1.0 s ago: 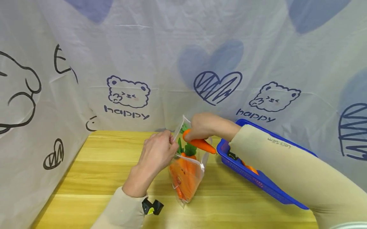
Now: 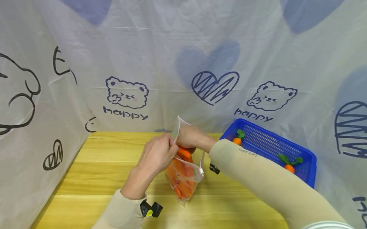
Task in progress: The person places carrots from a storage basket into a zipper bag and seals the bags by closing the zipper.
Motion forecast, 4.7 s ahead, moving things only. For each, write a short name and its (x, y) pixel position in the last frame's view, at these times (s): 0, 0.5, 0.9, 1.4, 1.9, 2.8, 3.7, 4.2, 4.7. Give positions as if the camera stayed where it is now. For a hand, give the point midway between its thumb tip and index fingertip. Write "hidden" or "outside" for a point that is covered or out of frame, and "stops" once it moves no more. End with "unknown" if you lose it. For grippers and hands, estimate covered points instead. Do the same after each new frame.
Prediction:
clear zipper bag: (185, 168) (180, 165) (179, 163) (182, 164) stops
orange toy carrot: (248, 163) (248, 163) (248, 163) (248, 163) (248, 162) (260, 161) (256, 137) (255, 133) (244, 130)
left hand: (171, 145) (161, 143) (158, 140) (162, 143) (161, 144) stops
right hand: (175, 142) (185, 136) (200, 140) (215, 137) (245, 153) (250, 155) (247, 136) (246, 132) (233, 127)

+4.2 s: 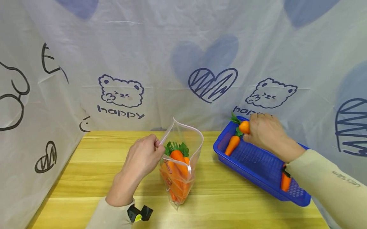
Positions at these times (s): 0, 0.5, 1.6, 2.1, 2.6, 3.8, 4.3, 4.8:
orange toy carrot: (254, 132) (243, 130) (188, 150) (178, 158) (172, 164) stops
left hand: (159, 146) (159, 147) (162, 148) (159, 147) (151, 145) (151, 147) stops
right hand: (244, 131) (232, 126) (182, 141) (173, 152) (197, 142) unknown

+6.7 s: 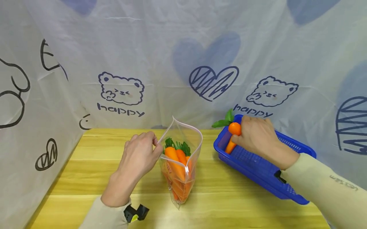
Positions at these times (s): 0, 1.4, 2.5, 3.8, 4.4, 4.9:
orange toy carrot: (244, 135) (185, 153) (180, 156) stops
orange toy carrot: (231, 146) (231, 146) (231, 146) (239, 147) (249, 158) (256, 146)
left hand: (158, 145) (161, 146) (151, 141) (149, 144) (151, 144) (152, 144)
right hand: (236, 133) (180, 144) (207, 132) (237, 151) (241, 151) (245, 142)

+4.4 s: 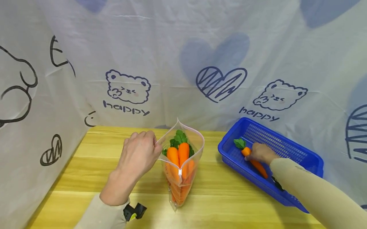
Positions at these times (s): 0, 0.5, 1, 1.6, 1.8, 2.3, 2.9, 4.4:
clear zipper bag: (180, 166) (181, 166) (181, 167) (182, 167) (183, 167) (185, 171) (183, 172) (181, 172)
orange toy carrot: (255, 162) (263, 150) (263, 142) (254, 142) (243, 151) (206, 161) (188, 160) hidden
left hand: (156, 144) (158, 144) (157, 144) (160, 143) (161, 143) (165, 144) (162, 144) (167, 134)
right hand: (246, 154) (250, 145) (250, 138) (239, 135) (223, 139) (193, 143) (185, 142) (191, 138)

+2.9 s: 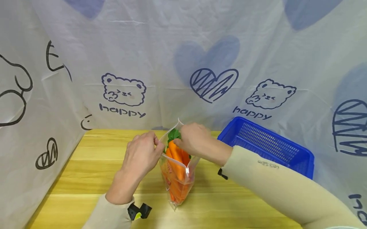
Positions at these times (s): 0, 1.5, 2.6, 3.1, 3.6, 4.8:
clear zipper bag: (179, 170) (178, 171) (165, 174) stops
left hand: (158, 144) (163, 134) (134, 161) (131, 160) (129, 163) (127, 155)
right hand: (181, 141) (187, 137) (198, 154) (199, 155) (197, 156) (201, 151)

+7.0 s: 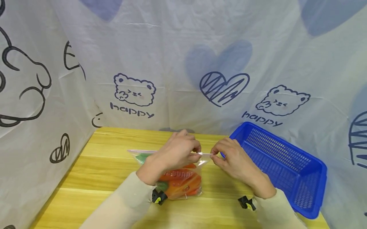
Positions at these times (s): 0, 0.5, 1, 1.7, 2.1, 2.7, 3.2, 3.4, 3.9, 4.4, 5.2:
clear zipper bag: (173, 175) (174, 175) (174, 174) (173, 173) (174, 172) (174, 173) (175, 173) (174, 173) (175, 172) (175, 172) (180, 171)
left hand: (198, 154) (195, 153) (197, 152) (189, 151) (182, 149) (182, 148) (175, 148) (172, 148) (164, 148) (160, 147) (146, 145)
right hand: (209, 154) (207, 154) (208, 153) (209, 152) (209, 151) (209, 151) (210, 151) (211, 150) (211, 150) (212, 150) (217, 149)

